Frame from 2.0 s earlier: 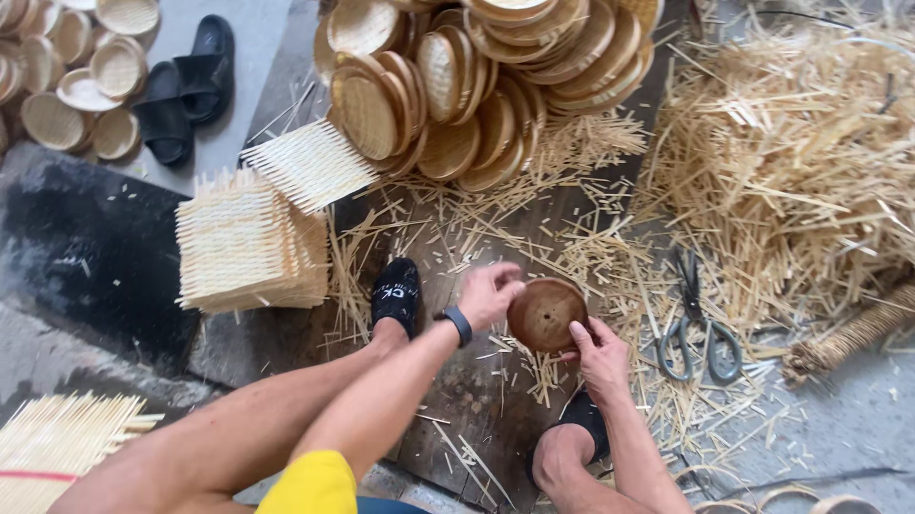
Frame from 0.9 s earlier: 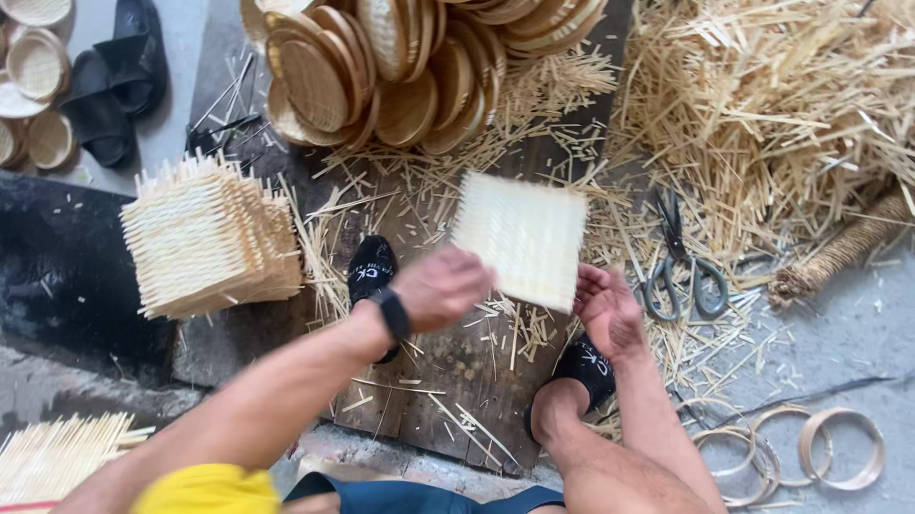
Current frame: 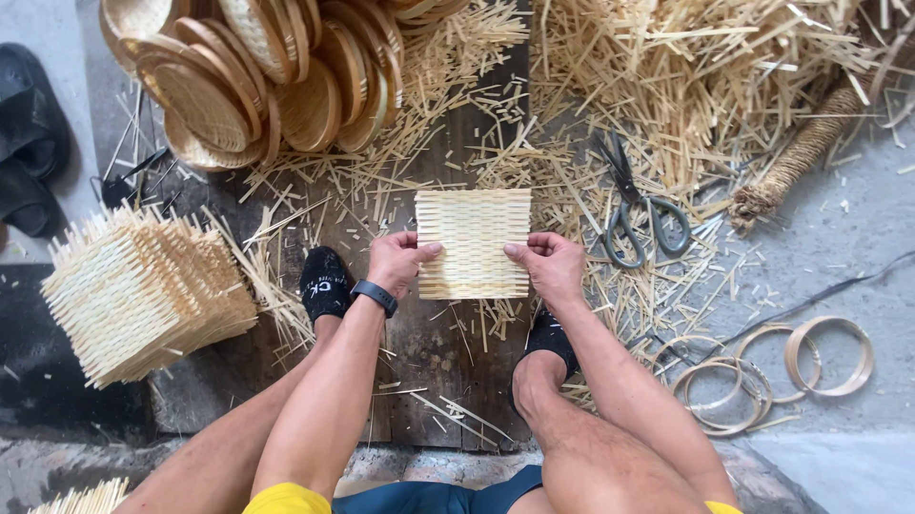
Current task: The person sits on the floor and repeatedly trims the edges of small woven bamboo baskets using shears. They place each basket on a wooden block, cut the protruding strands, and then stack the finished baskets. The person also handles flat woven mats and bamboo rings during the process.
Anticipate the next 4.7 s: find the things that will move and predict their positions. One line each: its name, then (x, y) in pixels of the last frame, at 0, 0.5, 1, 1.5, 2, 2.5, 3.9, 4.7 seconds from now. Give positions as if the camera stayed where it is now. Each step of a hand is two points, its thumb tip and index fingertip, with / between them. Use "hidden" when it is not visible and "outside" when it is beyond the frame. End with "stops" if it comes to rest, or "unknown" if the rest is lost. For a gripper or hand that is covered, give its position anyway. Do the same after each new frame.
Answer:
square woven bamboo mat: (473, 244) (410, 235) stops
bamboo ring: (829, 356) (829, 356) (762, 333) (532, 303) (488, 352) (462, 372) (378, 334) (407, 246)
left hand: (442, 243)/(435, 235) (377, 249)/(358, 236) (292, 211)/(267, 199) (470, 235)/(478, 252) (441, 248)/(456, 270) (387, 218)/(396, 291) (368, 223)/(351, 248) (374, 229)/(374, 220)
right hand: (509, 246)/(521, 239) (743, 299)/(749, 301) (722, 336)/(725, 329) (585, 318)/(577, 292) (460, 293)/(460, 278) (424, 294)/(427, 287) (426, 223)/(455, 261) (463, 227)/(467, 211)

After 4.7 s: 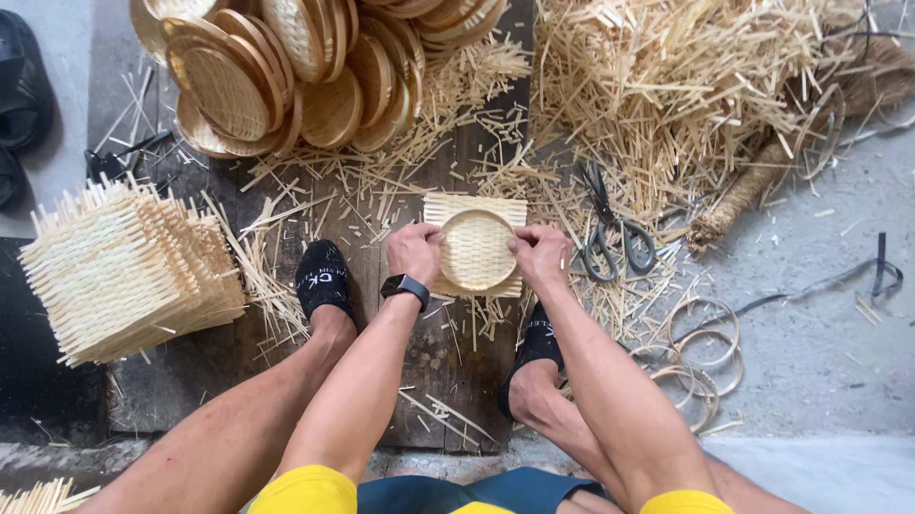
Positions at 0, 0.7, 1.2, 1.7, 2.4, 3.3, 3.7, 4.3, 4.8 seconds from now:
square woven bamboo mat: (475, 246) (475, 246) (475, 246) (475, 246) (478, 239) (487, 257) (519, 237) (500, 241) (506, 240)
bamboo ring: (476, 250) (464, 250) (466, 247) (466, 242) (474, 244) (486, 260) (515, 243) (493, 249) (501, 246)
large metal shears: (609, 226) (609, 226) (609, 226) (609, 226) (609, 226) (609, 226) (609, 226) (622, 228) (620, 261)
left hand: (438, 235)/(437, 228) (433, 229)/(422, 222) (433, 229)/(422, 222) (438, 226)/(429, 215) (488, 195)/(484, 199) (508, 206)/(499, 215) (509, 245)/(506, 230) (503, 273)/(489, 221) (481, 257)/(516, 226)
right hand: (513, 240)/(516, 227) (505, 238)/(497, 235) (499, 235)/(504, 227) (502, 227)/(508, 228) (464, 274)/(462, 303) (596, 191)/(589, 214) (779, 242)/(783, 255) (612, 264)/(629, 257) (595, 282)/(590, 291)

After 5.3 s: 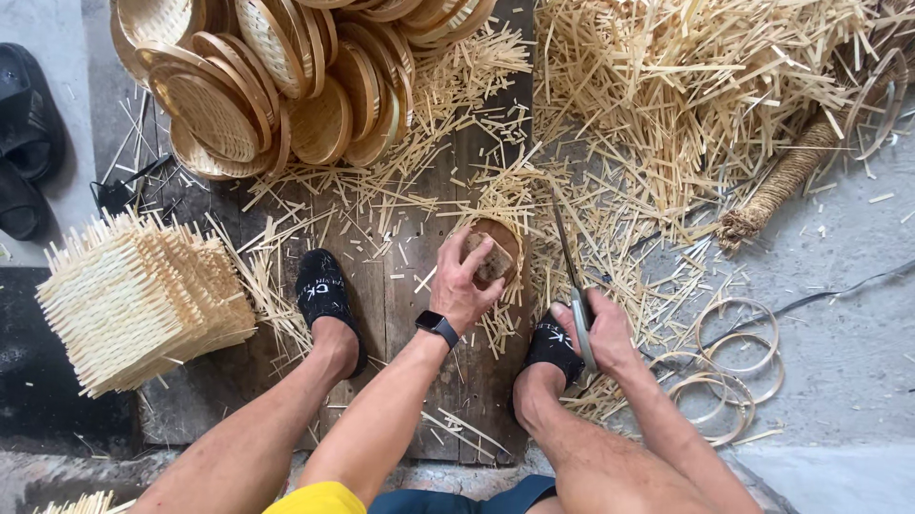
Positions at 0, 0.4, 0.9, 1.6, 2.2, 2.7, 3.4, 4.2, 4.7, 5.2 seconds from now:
round wooden block with handle: (490, 256) (490, 259) (484, 258) (483, 257) (473, 255) (474, 254) (476, 256) (466, 253) (469, 254) (473, 256)
square woven bamboo mat: (496, 246) (491, 250) (484, 251) (480, 250) (473, 246) (474, 247) hidden hidden hidden hidden
bamboo ring: (490, 254) (490, 259) (484, 258) (483, 257) (473, 255) (474, 254) (476, 256) (466, 253) (469, 254) (473, 256)
large metal shears: (576, 288) (563, 271) (560, 260) (555, 258) (553, 260) (545, 258) (551, 254) stops
left hand: (500, 282)/(491, 241) (508, 283)/(492, 243) (498, 284)/(491, 245) (502, 284)/(460, 235) (498, 271)/(465, 223) (502, 274)/(467, 227) (482, 284)/(480, 233) (480, 285)/(461, 236) (468, 288)/(482, 246) (480, 280)/(450, 231)
right hand: (553, 311)/(579, 318) (588, 288)/(601, 278) (584, 263)/(592, 257) (581, 264)/(589, 260) (562, 284)/(589, 264) (564, 270)/(580, 262) (573, 262)/(586, 253) (566, 252)/(575, 246) (572, 256)/(582, 246) (563, 265)/(584, 250)

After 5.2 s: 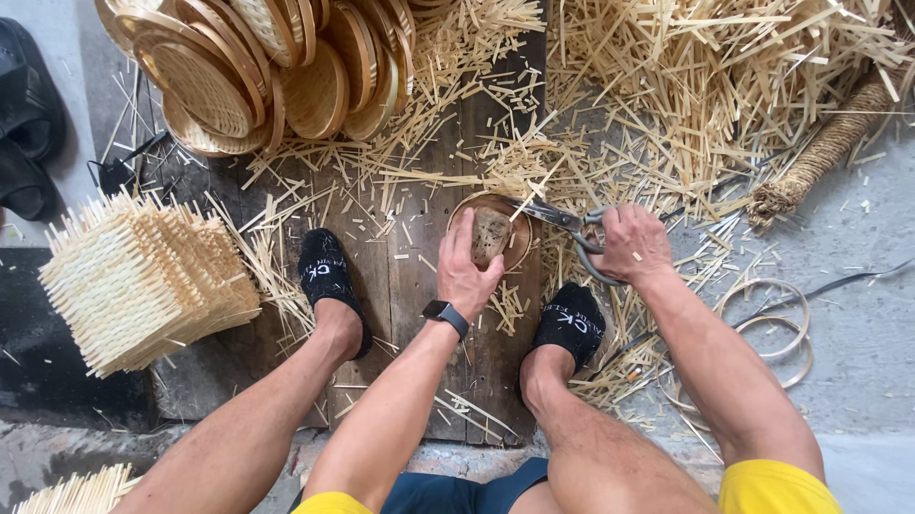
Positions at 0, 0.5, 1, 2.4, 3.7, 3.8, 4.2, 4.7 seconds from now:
round wooden block with handle: (490, 234) (498, 240) (493, 244) (513, 256) (524, 274) (529, 271) (527, 256) (511, 257)
square woven bamboo mat: hidden hidden hidden hidden (524, 257) (528, 255) (519, 239) (500, 221)
bamboo ring: (490, 234) (498, 240) (493, 244) (513, 255) (524, 260) (528, 258) (520, 242) (500, 223)
large metal shears: (575, 226) (568, 225) (563, 229) (646, 186) stops
left hand: (497, 260)/(464, 206) (483, 264)/(502, 211) (468, 263)/(514, 228) (511, 224)/(503, 213) (517, 277)/(523, 250) (529, 271)/(533, 245) (518, 236)/(516, 226) (498, 213)/(502, 211)
right hand: (590, 243)/(614, 226) (583, 247)/(614, 222) (589, 249)/(605, 221) (538, 235)/(544, 236) (545, 257)/(537, 238) (542, 257)/(535, 240) (535, 240)/(538, 216) (499, 255)/(510, 249)

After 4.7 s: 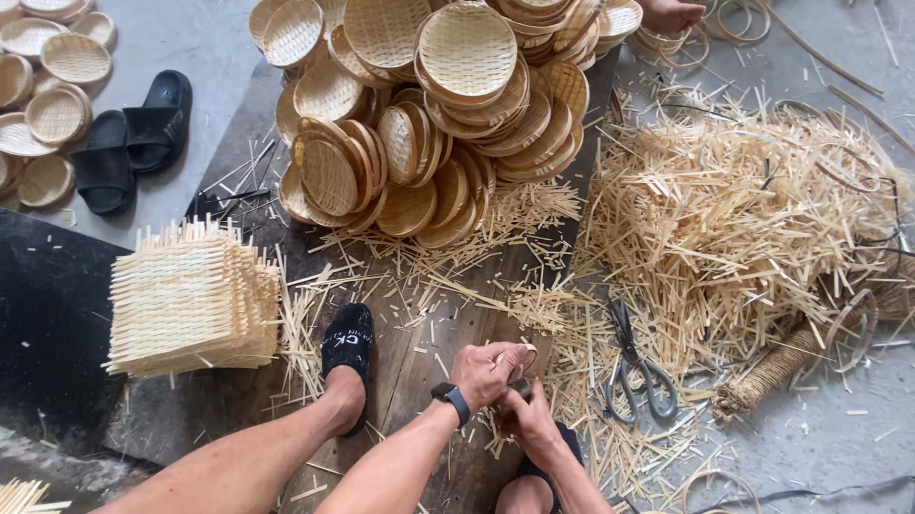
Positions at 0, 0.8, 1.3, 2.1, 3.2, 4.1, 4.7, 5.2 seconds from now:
round wooden block with handle: (516, 393) (549, 382) (512, 359) (506, 352) hidden hidden hidden hidden
square woven bamboo mat: (174, 301) (174, 301) (174, 301) (169, 257) (500, 355) stops
bamboo ring: (721, 497) (721, 497) (721, 497) (721, 497) (721, 497) (761, 484) outside (537, 501)
left hand: (519, 351)/(520, 351) (497, 221)/(470, 232) (473, 342)/(470, 317) (124, 287)/(145, 274) (465, 351)/(457, 345) (473, 313)/(468, 289) (566, 363)/(580, 440) (472, 319)/(472, 386)
right hand: (505, 388)/(512, 386) (574, 397)/(546, 391) (526, 373)/(525, 365) (521, 374)/(521, 367) (520, 373)/(534, 367) (714, 443)/(718, 446) (574, 471)/(570, 456) (484, 391)/(493, 386)

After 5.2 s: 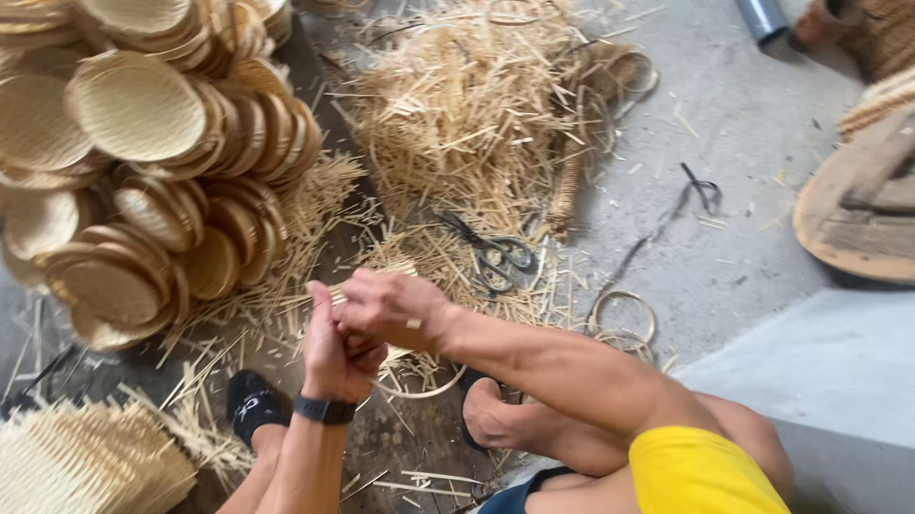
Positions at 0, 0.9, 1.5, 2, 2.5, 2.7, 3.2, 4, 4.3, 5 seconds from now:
bamboo ring: (415, 357) (363, 316) (372, 299) (379, 302) (379, 308) (378, 308) (378, 313) (376, 305) stops
left hand: (306, 285)/(342, 329) (347, 278)/(344, 296) (342, 295)/(336, 292) (352, 309)/(348, 307) (352, 309)/(344, 310) (351, 309)/(343, 307) (346, 312)/(343, 311) (371, 270)/(369, 266) stops
right hand: (350, 324)/(352, 316) (391, 260)/(418, 280) (414, 277)/(418, 274) (419, 290)/(422, 283) (413, 291)/(416, 286) (409, 293)/(413, 286) (402, 297)/(406, 289) (384, 337)/(389, 349) (377, 342)/(387, 350) (384, 271)/(393, 282)

